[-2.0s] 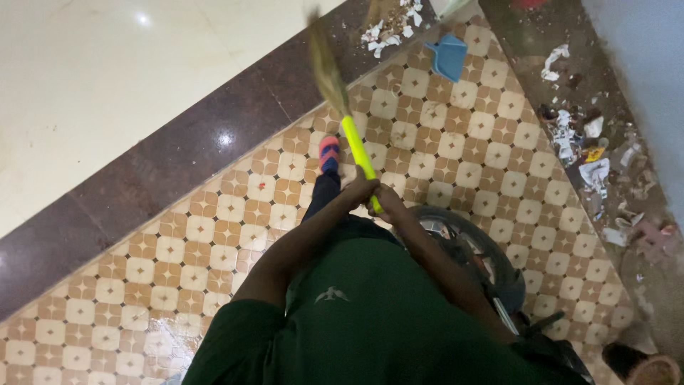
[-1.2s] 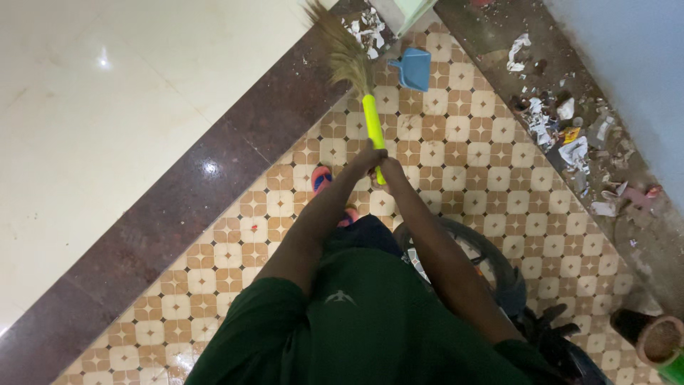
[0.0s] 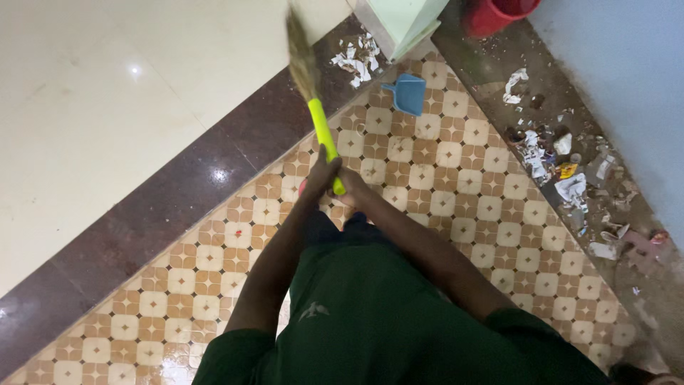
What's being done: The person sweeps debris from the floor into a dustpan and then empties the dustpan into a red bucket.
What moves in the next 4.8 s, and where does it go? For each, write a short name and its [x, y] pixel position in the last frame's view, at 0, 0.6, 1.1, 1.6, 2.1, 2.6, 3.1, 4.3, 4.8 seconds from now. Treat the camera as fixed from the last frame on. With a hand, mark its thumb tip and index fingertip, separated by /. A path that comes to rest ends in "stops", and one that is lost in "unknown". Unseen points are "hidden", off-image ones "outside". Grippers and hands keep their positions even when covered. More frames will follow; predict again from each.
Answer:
grass broom with neon yellow handle: [314, 99] [332, 101] [323, 113] [298, 104] [321, 96] [286, 107] [284, 111] [301, 129] [301, 129]
left hand: [339, 160]/[320, 145] [344, 163]/[328, 150] [344, 167]/[333, 158] [320, 155]/[313, 150] [321, 179]/[315, 163] [304, 190]/[298, 175] [306, 197]/[309, 189] [406, 190]/[401, 181] [413, 164]/[411, 156]
right hand: [336, 164]/[329, 168] [341, 168]/[335, 171] [337, 170]/[332, 175] [311, 157]/[307, 161] [311, 184]/[307, 183] [299, 198]/[301, 185] [302, 205]/[294, 190] [409, 179]/[408, 175] [404, 148]/[399, 150]

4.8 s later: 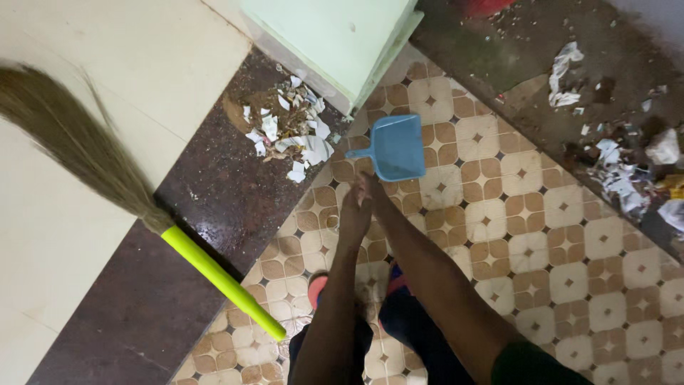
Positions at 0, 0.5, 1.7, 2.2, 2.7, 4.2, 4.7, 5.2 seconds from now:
blue plastic dustpan: [395, 148] [402, 159] [263, 200] [248, 150] [271, 83] [375, 216] outside outside
left hand: [368, 198]/[362, 182] [367, 200]/[357, 184] [254, 284]/[243, 266] [221, 223]/[220, 209] [255, 162]/[255, 148] outside/[408, 316] outside outside
right hand: [354, 167]/[348, 171] [370, 171]/[362, 178] [277, 241]/[267, 248] [264, 193]/[251, 197] [285, 126]/[274, 133] [423, 293]/[413, 318] outside outside

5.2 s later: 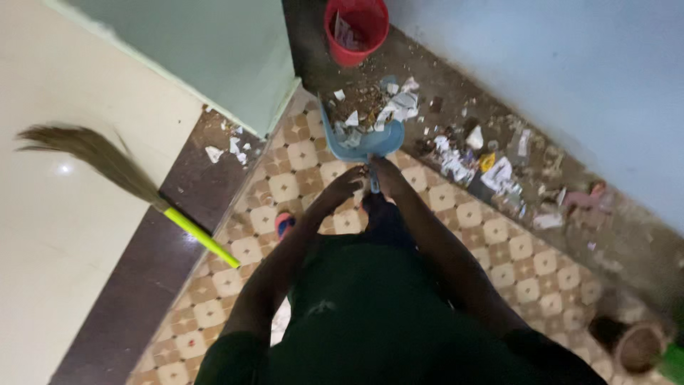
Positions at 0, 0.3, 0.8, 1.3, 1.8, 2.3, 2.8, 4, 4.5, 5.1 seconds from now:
blue plastic dustpan: [362, 125] [393, 94] [420, 33] [439, 11] [449, 15] [384, 61] [297, 139] [209, 187] [199, 164] [212, 148]
left hand: [360, 184]/[362, 169] [398, 154]/[397, 138] [429, 88]/[422, 63] [431, 63]/[431, 41] [433, 81]/[426, 56] [401, 117]/[395, 95] [333, 183]/[320, 170] [232, 222]/[230, 212] [201, 197]/[193, 188] [208, 180]/[208, 173]
right hand: [372, 153]/[367, 155] [400, 121]/[398, 129] [412, 63]/[412, 76] [412, 54]/[412, 57] [437, 41]/[436, 47] [396, 94]/[387, 98] [325, 167]/[321, 169] [219, 205]/[220, 206] [215, 188]/[218, 185] [221, 170]/[221, 169]

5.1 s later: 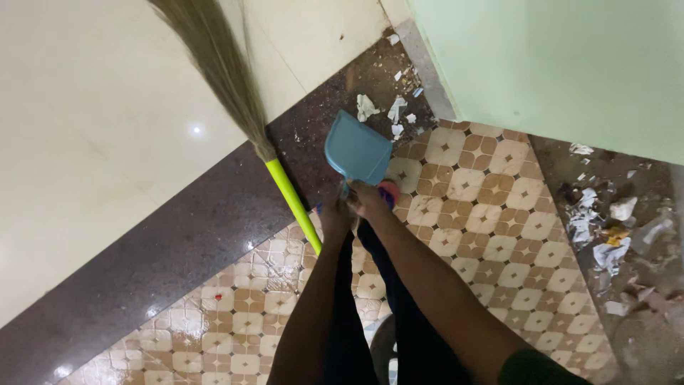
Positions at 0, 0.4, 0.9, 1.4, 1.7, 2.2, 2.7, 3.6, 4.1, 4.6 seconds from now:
blue plastic dustpan: [357, 150] [366, 104] [371, 95] [386, 109] [386, 134] [433, 171] [500, 190] [655, 160] outside outside
left hand: [342, 197]/[342, 186] [336, 147]/[337, 136] [339, 130]/[346, 123] [344, 168]/[347, 158] [358, 204]/[356, 187] [404, 263]/[400, 233] [470, 288]/[472, 251] [600, 250]/[609, 206] outside outside
right hand: [350, 179]/[350, 177] [348, 132]/[350, 130] [362, 118]/[354, 115] [370, 141]/[365, 143] [379, 170]/[369, 172] [432, 217]/[421, 211] [505, 238]/[495, 229] [638, 212]/[627, 198] outside outside

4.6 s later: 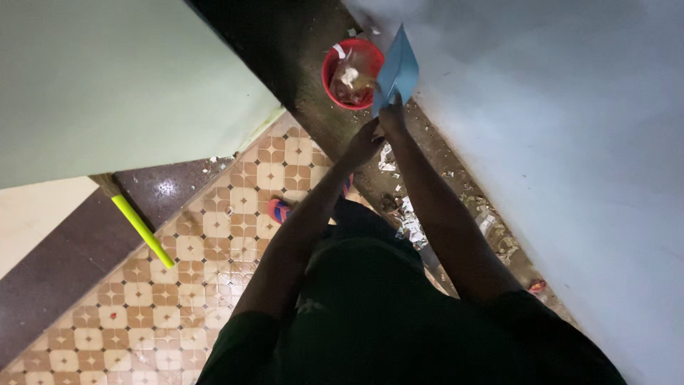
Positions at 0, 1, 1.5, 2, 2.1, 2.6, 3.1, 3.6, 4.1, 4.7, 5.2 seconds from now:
blue plastic dustpan: [397, 73] [336, 149] [289, 197] [226, 240] [218, 243] [182, 237] [182, 213] [195, 192] [215, 164] [221, 158] [182, 158]
left hand: [386, 136]/[381, 113] [345, 201]/[343, 188] [309, 233]/[308, 222] [253, 280]/[244, 260] [246, 283]/[236, 264] [200, 284]/[194, 263] [189, 257]/[191, 244] [189, 230]/[190, 224] [198, 201]/[203, 195] [195, 191]/[196, 189] [160, 205]/[161, 197]
right hand: [382, 100]/[390, 79] [351, 172]/[345, 171] [308, 225]/[303, 220] [249, 258]/[246, 252] [241, 264]/[238, 257] [198, 257]/[199, 252] [196, 241]/[198, 234] [203, 216]/[204, 213] [212, 189]/[216, 191] [218, 172]/[215, 178] [177, 184]/[178, 187]

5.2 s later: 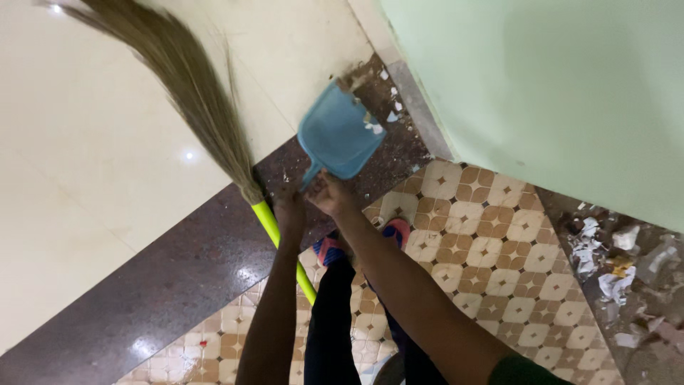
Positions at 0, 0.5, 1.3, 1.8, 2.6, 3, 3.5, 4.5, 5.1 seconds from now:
blue plastic dustpan: [340, 132] [370, 114] [394, 129] [407, 183] [473, 246] [584, 256] outside outside outside
left hand: [296, 195]/[297, 183] [323, 148]/[326, 144] [331, 188]/[339, 172] [370, 270]/[370, 252] [429, 372]/[435, 344] outside/[530, 362] [650, 384]/[650, 354] outside outside
right hand: [322, 169]/[321, 173] [348, 140]/[342, 143] [373, 164]/[369, 169] [403, 227]/[393, 229] [472, 305]/[454, 291] [527, 333]/[509, 313] [647, 340]/[630, 315] outside outside

